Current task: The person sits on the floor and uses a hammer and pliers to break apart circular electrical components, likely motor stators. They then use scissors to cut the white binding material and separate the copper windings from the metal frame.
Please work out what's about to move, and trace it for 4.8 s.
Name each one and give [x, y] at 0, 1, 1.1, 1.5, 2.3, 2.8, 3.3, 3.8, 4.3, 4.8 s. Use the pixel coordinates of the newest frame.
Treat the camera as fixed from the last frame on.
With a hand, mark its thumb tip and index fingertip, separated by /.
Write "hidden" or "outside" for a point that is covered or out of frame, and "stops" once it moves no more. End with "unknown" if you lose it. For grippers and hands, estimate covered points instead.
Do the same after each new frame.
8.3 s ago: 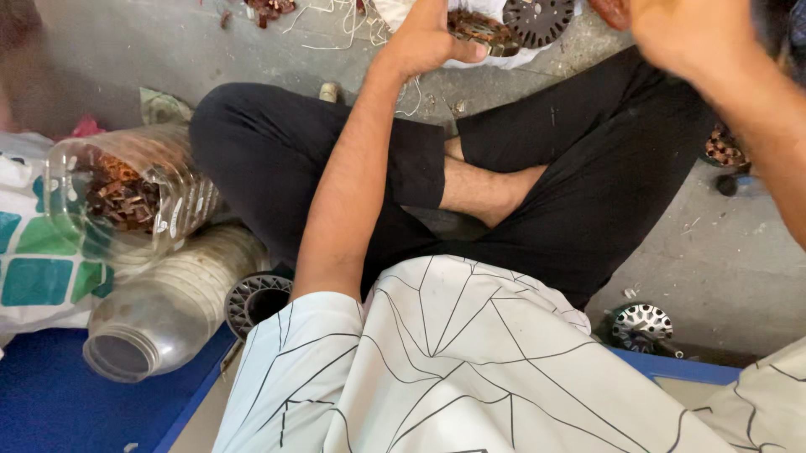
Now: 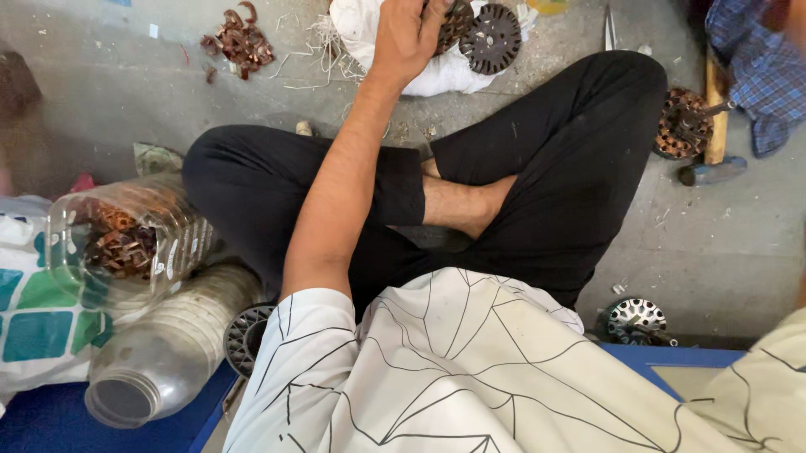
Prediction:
round stator with copper windings: [451, 23] [457, 26] [454, 20] [457, 26] [437, 37] [439, 42] [441, 47] [440, 28] [421, 39] hidden
hammer with reddish-brown wooden handle: hidden hidden hidden hidden [564, 71] [558, 56] [585, 63] [523, 67] [520, 64] [529, 66]
left hand: outside outside outside [460, 11]/outside [412, 3]/[429, 11] unknown
right hand: outside/[653, 14] outside outside outside outside/[557, 12] outside/[598, 19] outside/[619, 39] outside/[547, 13] outside/[535, 16] outside

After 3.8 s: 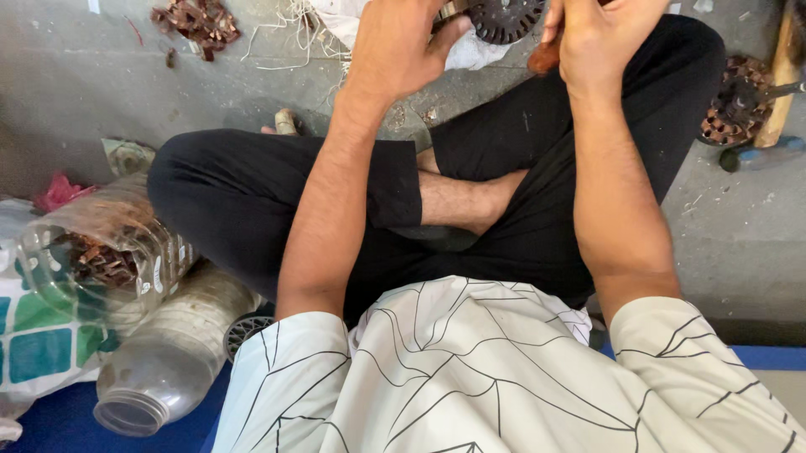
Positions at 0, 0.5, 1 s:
round stator with copper windings: [453, 9] [431, 15] hidden
left hand: [464, 23]/[448, 4] outside unknown

